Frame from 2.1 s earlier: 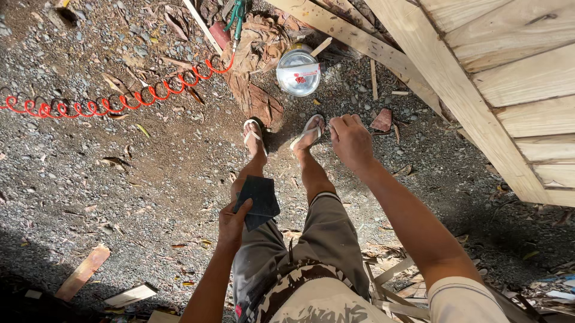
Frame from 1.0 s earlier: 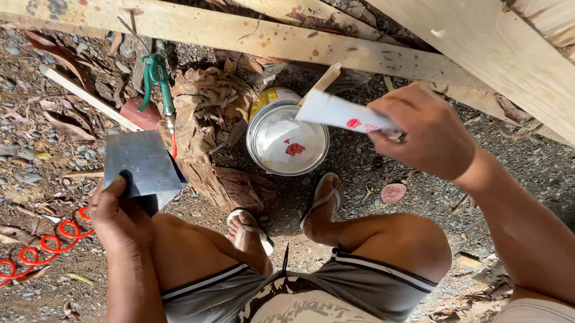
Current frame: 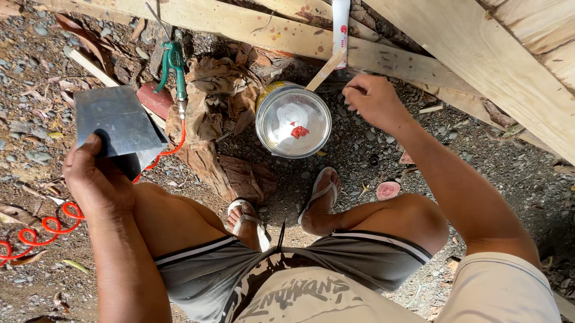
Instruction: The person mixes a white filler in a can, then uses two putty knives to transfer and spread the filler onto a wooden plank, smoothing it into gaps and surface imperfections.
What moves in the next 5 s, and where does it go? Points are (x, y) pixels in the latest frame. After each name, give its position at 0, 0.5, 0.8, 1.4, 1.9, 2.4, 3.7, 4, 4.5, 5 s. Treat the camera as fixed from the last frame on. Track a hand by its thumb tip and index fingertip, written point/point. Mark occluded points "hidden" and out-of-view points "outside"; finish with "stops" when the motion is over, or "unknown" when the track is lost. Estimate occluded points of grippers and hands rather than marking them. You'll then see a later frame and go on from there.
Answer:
round metal can lid with red blob: (294, 123) (294, 124) (295, 125) (395, 80) (370, 59) (373, 55) stops
larger flat steel putty knife: (115, 121) (143, 99) (137, 102) (102, 129) (91, 135) (165, 132) (233, 152) (287, 123) (347, 210) (296, 237)
smaller flat steel putty knife: (139, 160) (159, 140) (156, 142) (127, 166) (120, 164) (170, 173) (234, 194) (230, 188) (215, 208) (251, 172)
left hand: (94, 143)/(97, 140) (117, 116)/(121, 110) (114, 120)/(118, 114) (78, 151)/(81, 148) (71, 158)/(76, 150) (149, 152)/(149, 148) (205, 180)/(214, 181) (220, 196)/(223, 189) (212, 198)/(205, 162) (170, 182)/(186, 148)
right hand: (348, 92)/(347, 93) (328, 112)/(333, 109) (331, 117)/(334, 114) (431, 98)/(427, 104) (393, 76)/(391, 81) (414, 65)/(416, 69) (276, 175)/(282, 159) (320, 144)/(327, 142) (368, 178)/(352, 176) (270, 184)/(269, 190)

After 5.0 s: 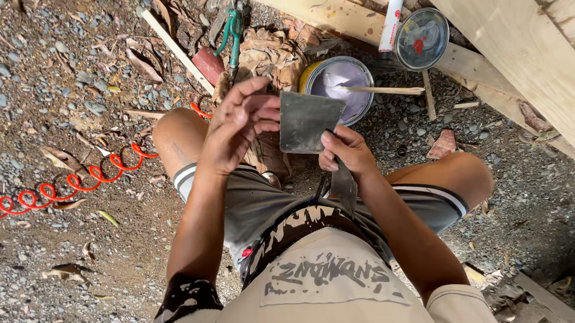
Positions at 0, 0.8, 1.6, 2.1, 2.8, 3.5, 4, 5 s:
wooden stir stick: (381, 90) (356, 86) (354, 95) (365, 104) (449, 108) (399, 105) (416, 117) (411, 125)
larger flat steel putty knife: (344, 187) (422, 96) (391, 103) (420, 138) outside (537, 163) (537, 173) (539, 192)
smaller flat steel putty knife: (308, 122) (282, 125) (274, 115) (264, 101) (309, 96) (330, 101) (329, 113) (340, 122)
left hand: (250, 109)/(262, 86) (276, 133)/(273, 132) (261, 120)/(260, 114) (250, 111)/(255, 115) (294, 99)/(300, 101) (307, 104)/(318, 105) (306, 114)/(313, 120) (314, 120)/(324, 118)
right hand: (325, 135)/(323, 141) (381, 95)/(385, 84) (356, 102)/(359, 98) (385, 108)/(393, 109) (493, 123)/(509, 122) (447, 115)/(461, 115) (488, 141)/(479, 107) (468, 138)/(455, 117)

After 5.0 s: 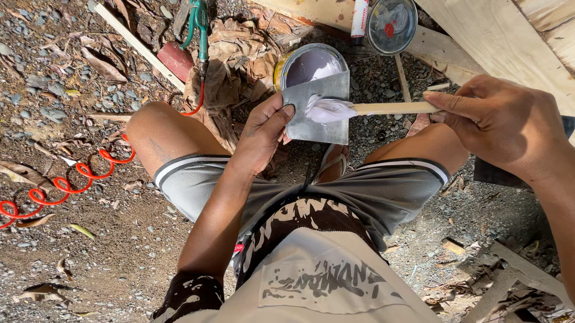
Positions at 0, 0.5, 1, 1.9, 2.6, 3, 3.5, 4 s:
wooden stir stick: (388, 109) (421, 98) (422, 113) (404, 132) (402, 96) (315, 77) (351, 85) (351, 85)
larger flat steel putty knife: (512, 166) (471, 163) (492, 180) (528, 208) (509, 173) (370, 97) (444, 124) (442, 185)
smaller flat steel putty knife: (318, 109) (322, 112) (313, 101) (309, 102) (250, 93) (249, 99) (267, 77) (286, 62)
left hand: (291, 109)/(302, 107) (298, 112)/(306, 113) (290, 103)/(302, 98) (287, 111)/(300, 99) (230, 108)/(236, 105) (227, 113)/(233, 112) (242, 91)/(250, 81) (261, 72)/(270, 61)
right hand: (443, 117)/(430, 97) (455, 113)/(455, 89) (458, 126)/(454, 106) (443, 148)/(435, 139) (447, 113)/(453, 115) (324, 63)/(337, 56) (469, 73)/(443, 93) (467, 184)/(468, 175)

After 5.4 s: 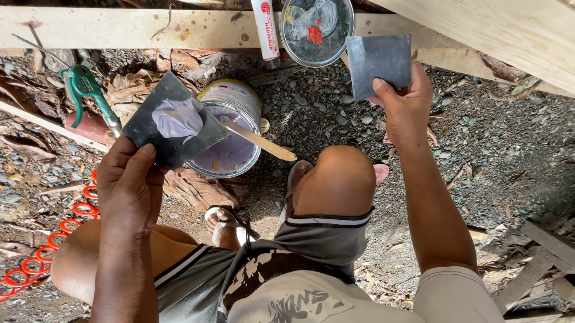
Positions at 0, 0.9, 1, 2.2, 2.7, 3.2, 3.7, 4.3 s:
larger flat steel putty knife: (379, 65) (343, 54) (342, 53) (367, 59) (375, 298) hidden hidden hidden
smaller flat steel putty knife: (174, 122) (166, 130) (165, 131) (168, 128) (242, 194) hidden hidden hidden
left hand: (147, 148)/(154, 127) (139, 155)/(146, 133) (137, 157)/(145, 136) (144, 152)/(153, 131) (196, 221)/(227, 191) unknown
right hand: (381, 82)/(389, 73) (351, 62)/(351, 50) (350, 61)/(349, 49) (383, 61)/(382, 37) outside/(393, 322) unknown

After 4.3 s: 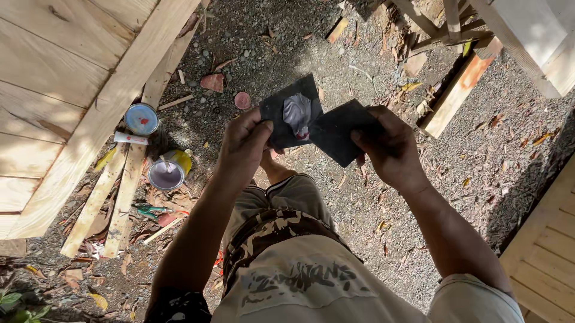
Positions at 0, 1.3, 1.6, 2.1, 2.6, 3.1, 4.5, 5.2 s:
larger flat steel putty knife: (346, 132) (386, 116) (437, 51) (436, 16) outside outside outside (454, 26)
smaller flat steel putty knife: (292, 112) (354, 85) (366, 55) (380, 20) outside outside outside outside
left hand: (271, 123)/(282, 126) (338, 79)/(342, 91) (344, 42)/(347, 54) outside/(373, 5) outside outside outside outside
right hand: (355, 134)/(356, 119) (398, 131)/(393, 110) (445, 61)/(448, 45) (442, 21)/(435, 12) (426, 32)/(432, 2) (442, 6)/outside (474, 14)/outside (445, 50)/(455, 25)

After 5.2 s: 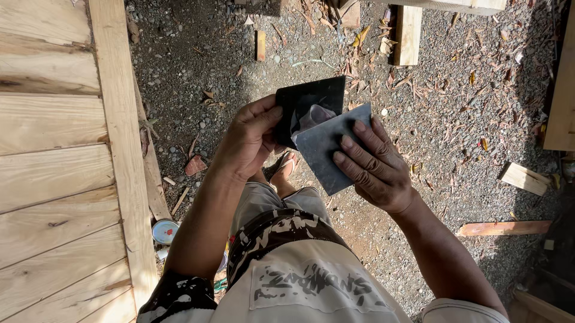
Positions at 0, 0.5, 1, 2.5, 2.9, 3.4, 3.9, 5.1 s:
larger flat steel putty knife: (334, 148) (386, 128) (371, 83) (332, 126) (319, 142) (369, 95) (392, 98) (403, 6)
smaller flat steel putty knife: (309, 109) (308, 115) (298, 110) (292, 111) (291, 109) (317, 102) (356, 73) outside
left hand: (279, 110)/(292, 103) (277, 107)/(290, 98) (274, 97)/(272, 114) (272, 98)/(267, 116) (267, 96)/(261, 114) (292, 90)/(302, 99) (342, 72)/(348, 84) outside
right hand: (340, 166)/(333, 156) (393, 142)/(380, 132) (384, 89)/(385, 63) (339, 140)/(314, 136) (336, 144)/(315, 141) (385, 103)/(386, 87) (400, 102)/(398, 94) (418, 19)/outside

